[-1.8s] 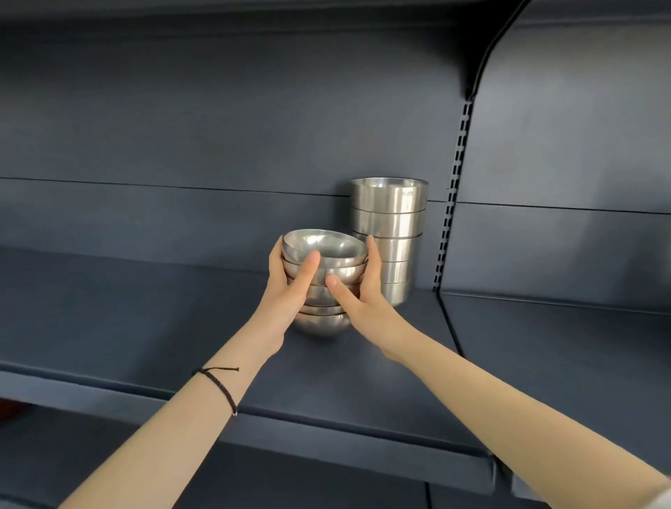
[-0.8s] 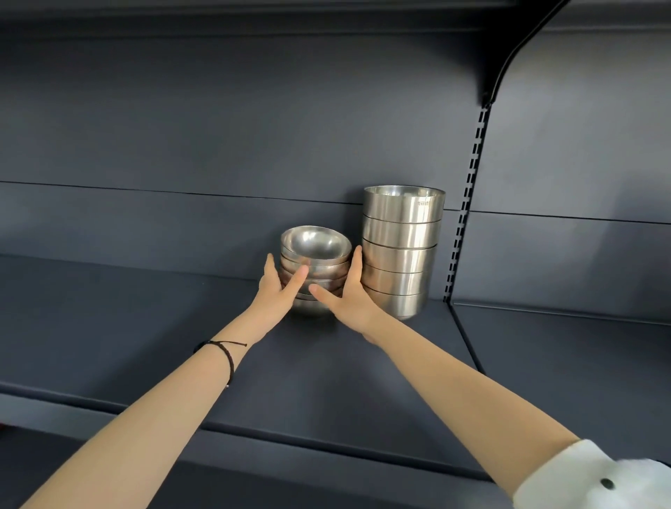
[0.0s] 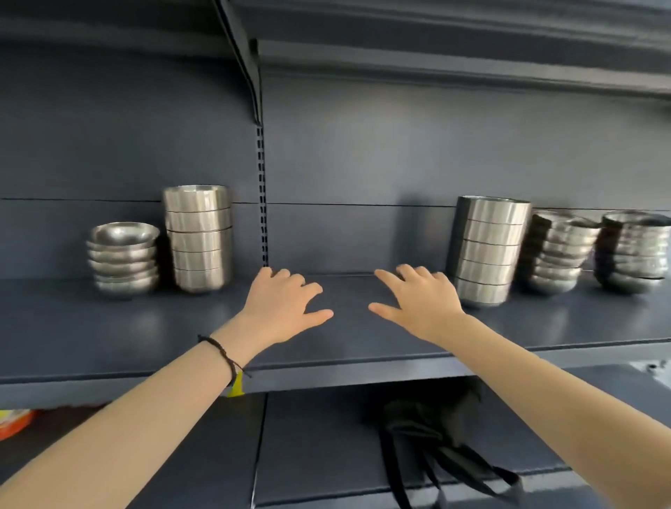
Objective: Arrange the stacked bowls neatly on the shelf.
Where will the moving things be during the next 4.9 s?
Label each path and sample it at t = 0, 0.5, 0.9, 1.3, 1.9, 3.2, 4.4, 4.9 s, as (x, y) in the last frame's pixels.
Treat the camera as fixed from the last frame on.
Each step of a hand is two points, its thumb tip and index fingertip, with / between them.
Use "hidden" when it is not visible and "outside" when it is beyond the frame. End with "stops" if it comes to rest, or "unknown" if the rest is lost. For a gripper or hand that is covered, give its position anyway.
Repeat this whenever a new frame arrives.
tall stack of straight-sided steel bowls: (488, 251) (488, 251) (488, 251) (491, 249) (374, 241) outside (31, 239) (31, 239)
left hand: (334, 309)/(320, 286) (443, 263)/(431, 240) (466, 224)/(445, 215) (469, 237)/(449, 225) (349, 224)/(326, 208) outside outside (209, 306)/(231, 269)
right hand: (368, 301)/(377, 263) (510, 270)/(525, 234) (496, 253)/(521, 231) (502, 247)/(523, 228) (387, 242)/(407, 212) outside/(45, 206) (51, 284)/(68, 278) (245, 302)/(275, 268)

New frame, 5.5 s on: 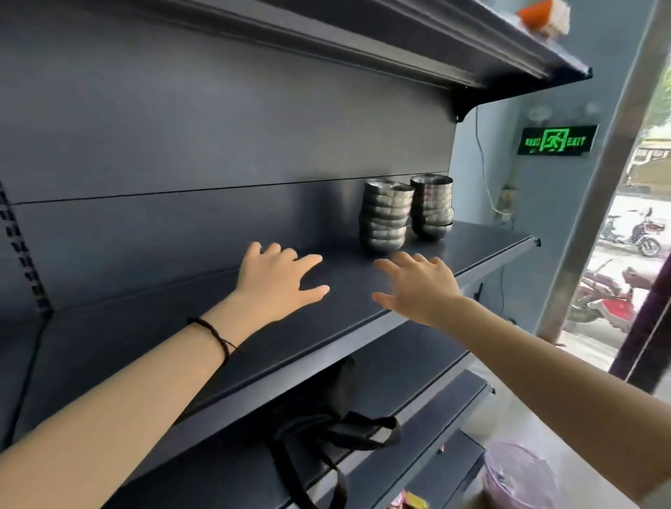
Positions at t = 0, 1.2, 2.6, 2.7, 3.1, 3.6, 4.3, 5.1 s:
stack of rounded steel bowls: (385, 216) (401, 208) (1, 320) outside outside hidden hidden hidden
left hand: (329, 282)/(320, 249) (392, 199)/(367, 189) outside outside unknown
right hand: (370, 290)/(375, 256) (407, 196)/(405, 183) (15, 245)/(62, 185) outside outside unknown

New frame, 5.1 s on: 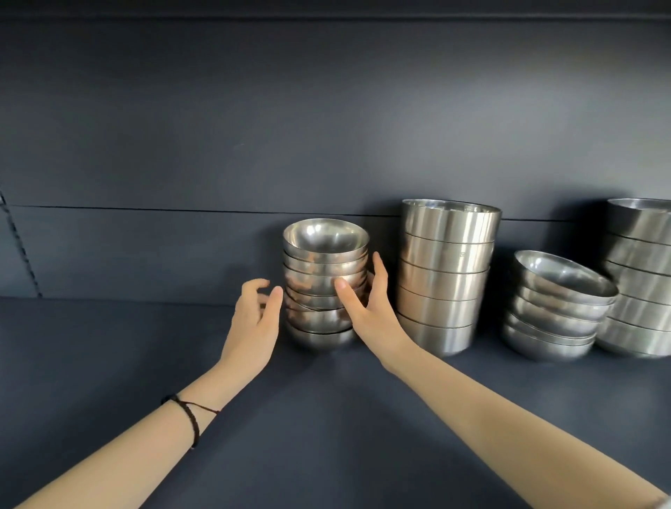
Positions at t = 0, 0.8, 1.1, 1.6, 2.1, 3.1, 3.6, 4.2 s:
left hand: (276, 287)/(276, 279) outside outside outside outside outside outside unknown
right hand: (334, 282)/(372, 253) outside outside outside outside outside outside unknown

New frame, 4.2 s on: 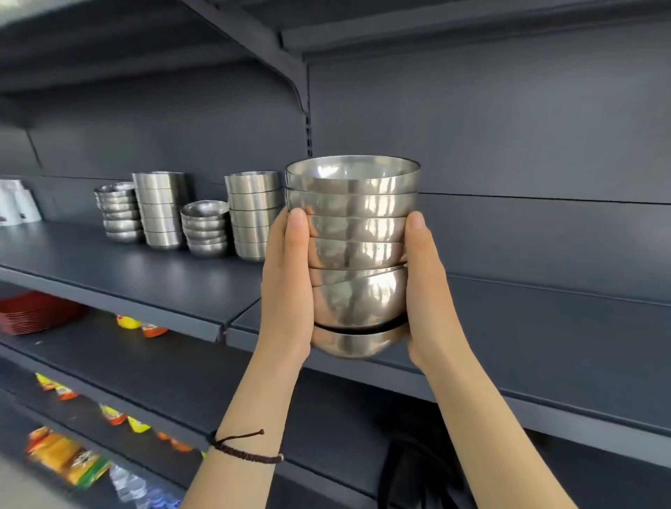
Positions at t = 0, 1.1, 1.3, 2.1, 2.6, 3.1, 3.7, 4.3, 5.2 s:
stack of rounded steel bowls: (355, 255) (68, 219) (47, 217) (49, 201) (74, 198) (82, 206) (87, 211) (93, 209) (92, 209)
left hand: (303, 209)/(328, 219) (7, 197)/(53, 198) outside/(40, 196) (10, 183)/(54, 190) (43, 183)/(84, 190) (56, 192)/(86, 196) (71, 209)/(86, 198) (76, 215)/(90, 204) (59, 237)/(78, 227)
right hand: (407, 215)/(377, 211) (88, 199)/(86, 201) (61, 199)/(69, 197) (52, 188)/(70, 186) (74, 189)/(96, 184) (81, 197)/(104, 193) (73, 227)/(110, 207) (78, 228)/(115, 210) (83, 240)/(101, 227)

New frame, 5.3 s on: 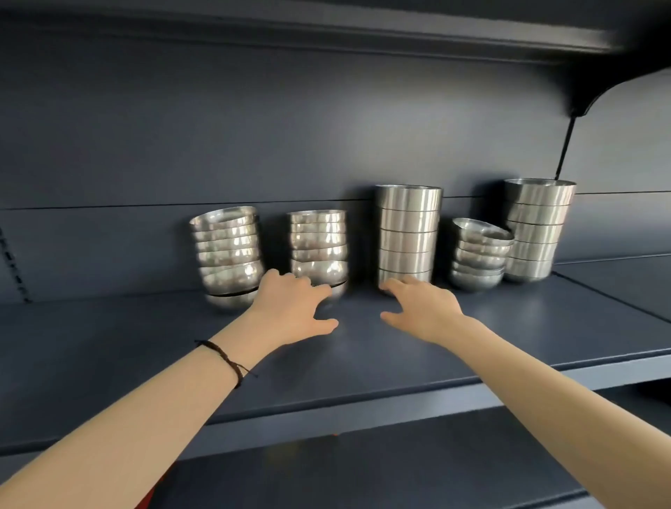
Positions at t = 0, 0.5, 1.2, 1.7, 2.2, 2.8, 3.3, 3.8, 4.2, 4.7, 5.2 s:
short stack of small steel bowls: (480, 254) (480, 254) (480, 254) (480, 254) (480, 254) (480, 254) (480, 254) (480, 254) (480, 254) (463, 254) (393, 253)
tall stack of straight-sided steel bowls: (408, 237) (408, 237) (406, 242) (459, 253) (560, 243) (586, 245) (577, 246) stops
left hand: (341, 312)/(328, 287) (404, 243)/(362, 224) (418, 235)/(373, 216) (489, 240)/(415, 222) (601, 231)/(512, 212) (608, 242)/(537, 220) (516, 264)/(499, 253) (445, 267)/(432, 241) (474, 254)/(441, 224) (466, 238)/(441, 225) (399, 246)/(369, 234)
right hand: (382, 308)/(380, 281) (426, 260)/(440, 228) (417, 243)/(437, 218) (478, 266)/(492, 220) (594, 255)/(603, 206) (612, 260)/(638, 214) (595, 261)/(613, 229) (501, 280)/(504, 244) (466, 267)/(496, 221) (457, 269)/(494, 224) (391, 272)/(418, 227)

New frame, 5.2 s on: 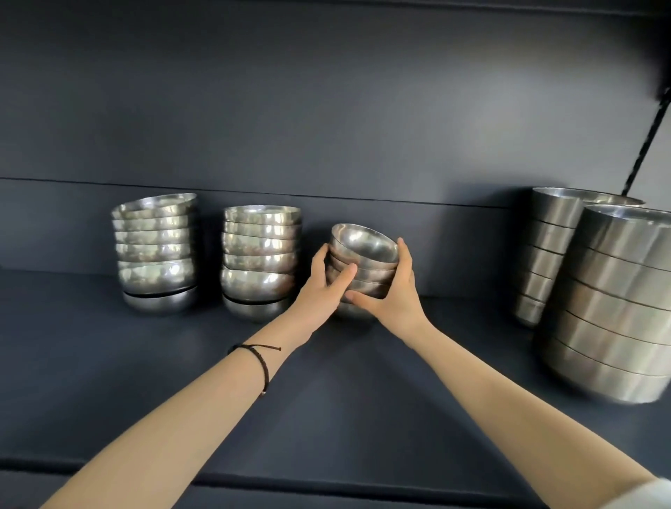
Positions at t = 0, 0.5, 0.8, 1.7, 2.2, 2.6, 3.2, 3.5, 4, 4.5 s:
tall stack of straight-sided steel bowls: (614, 303) (614, 303) (614, 303) (630, 303) (550, 293) (498, 273) (479, 262) stops
left hand: (356, 265)/(330, 242) (337, 311)/(325, 288) (383, 338)/(371, 301) outside/(575, 278) (565, 342)/(497, 273) (503, 315)/(454, 259) (466, 288)/(435, 264) (436, 336)/(417, 325) (340, 321)/(328, 292) (358, 260)/(331, 224)
right hand: (345, 296)/(398, 241) (382, 309)/(411, 262) (424, 354)/(429, 308) (664, 356)/outside (578, 342)/(635, 272) (516, 312)/(557, 255) (498, 295)/(532, 249) (505, 330)/(512, 327) (407, 331)/(405, 287) (368, 258)/(406, 238)

